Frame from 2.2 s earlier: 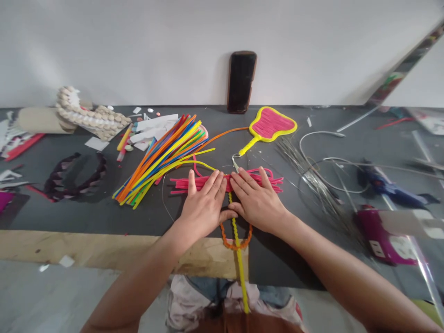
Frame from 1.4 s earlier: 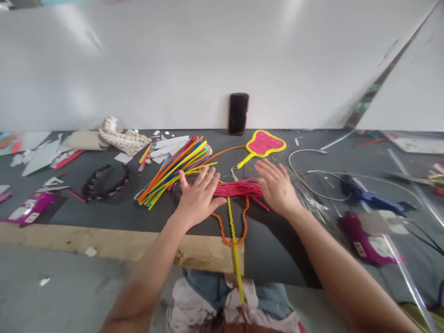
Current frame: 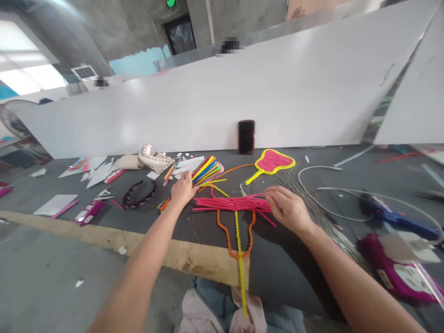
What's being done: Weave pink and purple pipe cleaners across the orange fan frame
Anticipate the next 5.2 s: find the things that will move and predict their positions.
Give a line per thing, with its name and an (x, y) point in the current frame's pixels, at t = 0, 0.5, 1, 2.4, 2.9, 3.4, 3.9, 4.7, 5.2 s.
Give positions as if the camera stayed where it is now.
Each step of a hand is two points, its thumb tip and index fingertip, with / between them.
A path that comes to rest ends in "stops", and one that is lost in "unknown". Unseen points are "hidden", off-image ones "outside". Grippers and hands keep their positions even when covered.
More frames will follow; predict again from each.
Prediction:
bundle of multicolored pipe cleaners: (194, 179) (184, 177) (190, 173) (186, 180) (186, 180) (186, 180) (186, 178) (181, 174) (184, 174)
single pink pipe cleaner: hidden hidden hidden (229, 182) (254, 192) (274, 205) stops
left hand: (196, 185)/(192, 174) (179, 178)/(179, 168) (192, 182)/(194, 180) (226, 182)/(225, 184) (235, 192)/(235, 194) (241, 207)/(242, 207) (190, 189)/(183, 177) (176, 186)/(172, 181) (180, 185)/(176, 180)
right hand: (268, 196)/(262, 197) (266, 197)/(261, 199) (265, 198)/(260, 200) (264, 202)/(256, 199) (274, 196)/(262, 194) (258, 205)/(250, 205) (261, 202)/(254, 202) stops

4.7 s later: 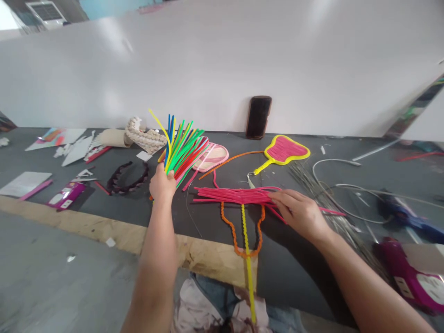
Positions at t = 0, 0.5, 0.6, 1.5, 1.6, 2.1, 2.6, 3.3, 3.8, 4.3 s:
pink and cream woven fan: (212, 156) (212, 156) (212, 156) (212, 156) (212, 156) (212, 156) (213, 153) (202, 139) stops
left hand: (171, 172)/(166, 165) (176, 171)/(171, 164) (176, 172)/(172, 165) (204, 174)/(207, 173) (198, 175)/(200, 174) (192, 178)/(191, 175) (184, 170)/(186, 171) (184, 167)/(187, 168) (184, 168)/(187, 170) (185, 167)/(189, 172)

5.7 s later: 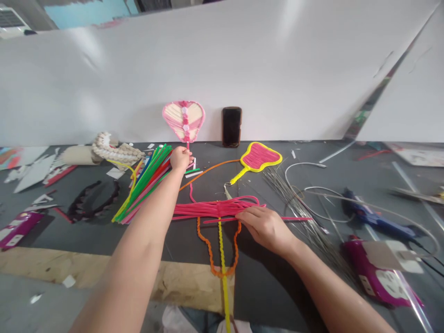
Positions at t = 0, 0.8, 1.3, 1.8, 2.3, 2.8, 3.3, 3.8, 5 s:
orange fan frame with pink weave and yellow handle: (220, 223) (220, 223) (220, 223) (220, 223) (219, 222) (219, 222) (220, 221) (221, 222) (222, 237)
pink and cream woven fan: (185, 120) (180, 112) (201, 122) (202, 141) stops
single pink pipe cleaner: (258, 221) (257, 221) (262, 218) (289, 214) (293, 212) (299, 211) (293, 213) (303, 211) (257, 204)
left hand: (188, 150)/(190, 150) (187, 145)/(188, 147) (192, 151)/(191, 148) (201, 188)/(204, 186) (215, 223)/(215, 223) (207, 211)/(213, 210) (211, 196)/(214, 200) (214, 201)/(214, 204) (214, 208)/(220, 211)
right hand: (245, 217)/(237, 220) (246, 218)/(237, 220) (248, 214)/(240, 216) (254, 211)/(252, 214) (255, 213)/(253, 220) (257, 211)/(254, 217) (254, 215)/(252, 221) (259, 211)/(259, 217) (244, 202)/(234, 204)

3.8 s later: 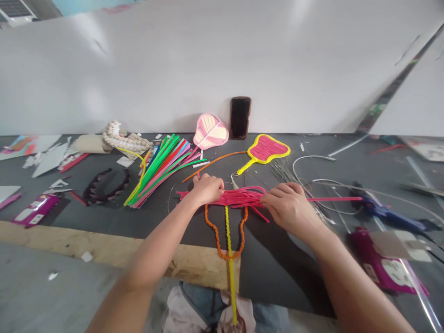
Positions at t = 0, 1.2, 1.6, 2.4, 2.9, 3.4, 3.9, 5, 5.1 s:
orange fan frame with pink weave and yellow handle: (227, 209) (230, 220) (227, 218) (229, 216) (231, 213) (230, 214) (231, 215) (231, 225) (230, 227)
single pink pipe cleaner: (310, 199) (264, 190) (264, 192) (264, 193) (258, 192) (260, 213) (259, 213) (245, 200) (247, 197)
left hand: (220, 190)/(220, 193) (222, 193)/(228, 196) (222, 192)/(223, 196) (221, 191)/(224, 194) (197, 189)/(204, 192) (230, 234)/(231, 217) (231, 234)/(230, 217) (223, 202)/(224, 205) (222, 204)/(223, 207)
right hand: (265, 199)/(264, 205) (253, 188)/(242, 189) (244, 197)/(238, 198) (244, 195)/(240, 196) (241, 195)/(237, 195) (244, 212)/(235, 207) (241, 208)/(236, 204) (248, 199)/(241, 205) (242, 204)/(247, 214)

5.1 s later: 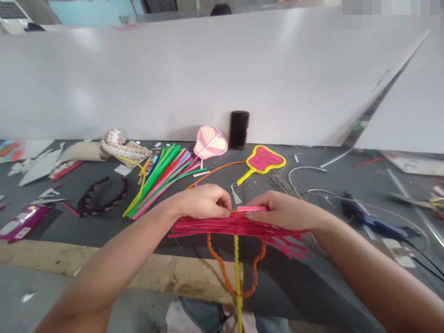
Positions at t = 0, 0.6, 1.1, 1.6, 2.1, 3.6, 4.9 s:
orange fan frame with pink weave and yellow handle: (236, 239) (236, 240) (232, 231) (229, 227) (226, 225) (223, 220) (224, 220)
single pink pipe cleaner: (252, 208) (246, 205) (238, 195) (271, 225) (284, 225) (225, 214) (220, 216)
left hand: (228, 215)/(228, 218) (232, 217)/(227, 218) (225, 213)/(223, 212) (223, 226)/(220, 231) (224, 227)/(223, 226) (217, 219)/(216, 222) (180, 216)/(182, 214)
right hand: (248, 215)/(251, 224) (246, 217)/(252, 221) (243, 205)/(240, 201) (269, 229)/(265, 231) (241, 222)/(238, 225) (234, 223)/(233, 224) (233, 215)/(234, 217)

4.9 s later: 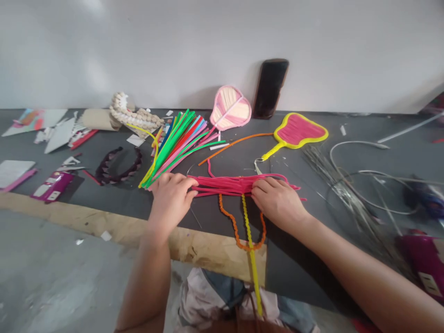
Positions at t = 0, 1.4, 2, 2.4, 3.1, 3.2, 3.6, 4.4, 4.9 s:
left hand: (195, 190)/(197, 188) (230, 189)/(231, 185) (237, 191)/(241, 188) (234, 191)/(245, 192) stops
right hand: (254, 192)/(254, 195) (254, 190)/(253, 193) (253, 189)/(253, 192) (258, 191)/(255, 194) (259, 186)/(256, 191) (258, 184)/(257, 189) (290, 179)/(287, 181) (269, 179)/(281, 144) (265, 191)/(260, 191)

